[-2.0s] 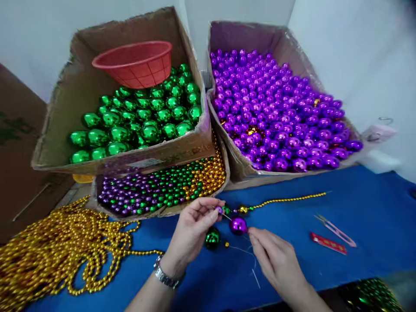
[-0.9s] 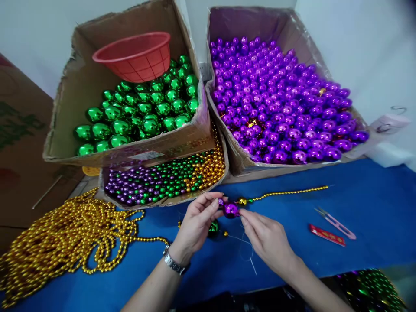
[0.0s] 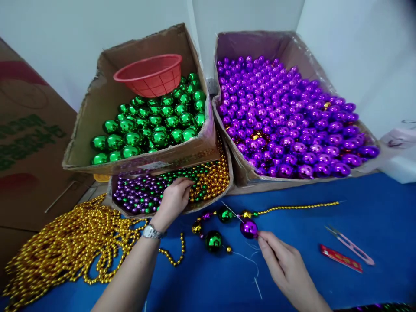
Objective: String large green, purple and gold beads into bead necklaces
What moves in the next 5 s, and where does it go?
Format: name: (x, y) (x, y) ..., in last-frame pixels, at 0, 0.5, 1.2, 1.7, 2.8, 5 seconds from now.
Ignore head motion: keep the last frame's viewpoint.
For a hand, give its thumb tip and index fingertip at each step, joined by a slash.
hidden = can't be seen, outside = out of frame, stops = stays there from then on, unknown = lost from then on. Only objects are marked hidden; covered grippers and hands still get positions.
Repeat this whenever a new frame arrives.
small green bead: hidden hidden (217, 201) (224, 209) (244, 219) hidden
left hand: (191, 188)/(197, 184) (207, 189)/(209, 189) (216, 199)/(221, 194) (222, 207)/(224, 199) (215, 178)/(216, 176) (159, 189)/(162, 189)

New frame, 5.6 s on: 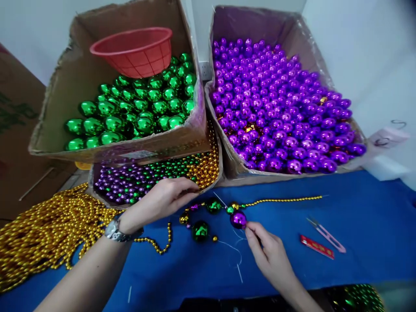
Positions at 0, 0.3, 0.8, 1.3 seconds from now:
large purple bead: (238, 220) (238, 220) (238, 219) (257, 220)
long beading needle: (227, 207) (227, 207) (229, 207) (245, 204)
small green bead: (230, 211) (229, 210) (231, 209) (249, 208)
left hand: (198, 196)/(203, 194) (222, 203)/(224, 200) (230, 203)/(229, 206) (216, 226)/(218, 220)
right hand: (249, 232)/(243, 234) (249, 232)/(244, 234) (248, 231)/(244, 236) (266, 236)/(263, 241)

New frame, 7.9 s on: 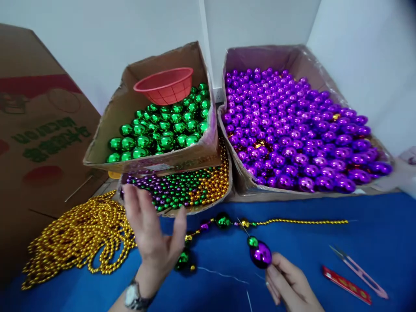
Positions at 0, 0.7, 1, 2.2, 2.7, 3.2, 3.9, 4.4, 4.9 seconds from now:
large purple bead: (261, 255) (245, 248) (241, 250) hidden hidden hidden (263, 236) (257, 240) (255, 242)
long beading needle: (250, 237) (236, 229) (232, 235) hidden hidden hidden (247, 219) (248, 229) (247, 232)
small green bead: (253, 243) (238, 235) (233, 238) hidden hidden hidden (252, 225) (247, 229) (247, 232)
large gold bead: hidden hidden hidden hidden hidden (251, 161) (228, 201) (235, 215) (234, 216)
right hand: (268, 260)/(269, 281) (251, 261)/(251, 276) (246, 260)/(246, 274) unknown

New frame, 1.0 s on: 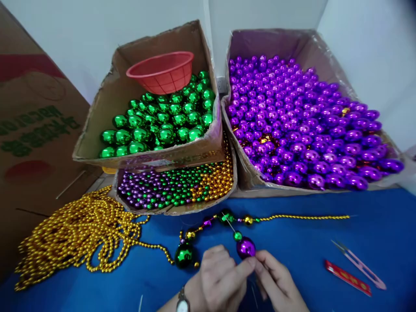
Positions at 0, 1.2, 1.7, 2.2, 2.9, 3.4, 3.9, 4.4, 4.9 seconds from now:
large purple bead: (246, 249) hidden hidden hidden (269, 234) (262, 238) (260, 240) (259, 239) (261, 246)
long beading needle: (236, 233) hidden hidden hidden (252, 217) (253, 228) (252, 229) (251, 230) (251, 234)
small green bead: (238, 237) hidden hidden hidden (258, 223) (252, 227) (251, 229) (250, 229) (252, 235)
large gold bead: hidden hidden hidden (261, 157) (235, 200) (242, 214) (241, 215) stops
left hand: (239, 273)/(253, 260) (265, 146)/(267, 140) (261, 138)/(267, 139) (270, 160)/(271, 148) (236, 202)/(237, 191) (251, 224)/(243, 206) (249, 223)/(242, 207) (247, 222)/(240, 206) (250, 226)/(241, 208)

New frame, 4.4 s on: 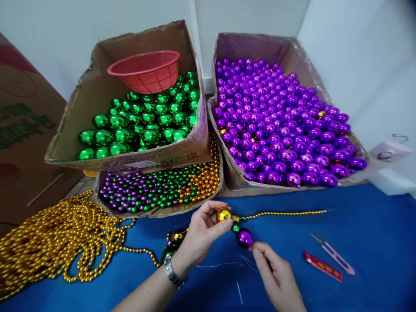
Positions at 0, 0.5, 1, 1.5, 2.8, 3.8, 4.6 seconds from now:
large purple bead: (244, 238) (246, 245) (251, 248) (248, 245) (243, 249) hidden hidden
long beading needle: (237, 230) (237, 234) (242, 230) (238, 228) (236, 241) (276, 235) (383, 218)
small green bead: (236, 229) (238, 235) (245, 236) (241, 233) (237, 241) hidden hidden
large gold bead: (224, 216) (225, 218) (238, 224) (232, 221) (229, 234) hidden hidden
left hand: (231, 222)/(225, 207) (233, 226)/(226, 209) (192, 189)/(195, 185) (188, 189)/(191, 187) (223, 230)/(223, 226) (274, 280)/(277, 261) (227, 267)/(229, 267)
right hand: (255, 253)/(248, 250) (256, 251)/(249, 237) (261, 254)/(251, 233) (258, 253)/(251, 232) (252, 254)/(244, 234) (272, 249)/(260, 239) (350, 241)/(335, 231)

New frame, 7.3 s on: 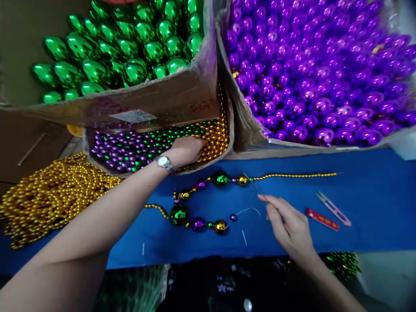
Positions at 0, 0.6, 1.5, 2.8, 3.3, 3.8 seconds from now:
long beading needle: (254, 185) (240, 186) (229, 176) (234, 184) (223, 181) hidden
small green bead: hidden (195, 138) (189, 157) hidden hidden hidden
left hand: (202, 151)/(201, 149) (195, 137)/(200, 133) (186, 155)/(188, 151) (190, 153)/(192, 143) (165, 154)/(173, 134) (123, 68)/(123, 58)
right hand: (269, 208)/(260, 197) (259, 205)/(249, 195) (256, 200)/(245, 187) (262, 205)/(251, 191) (249, 206)/(240, 192) unknown

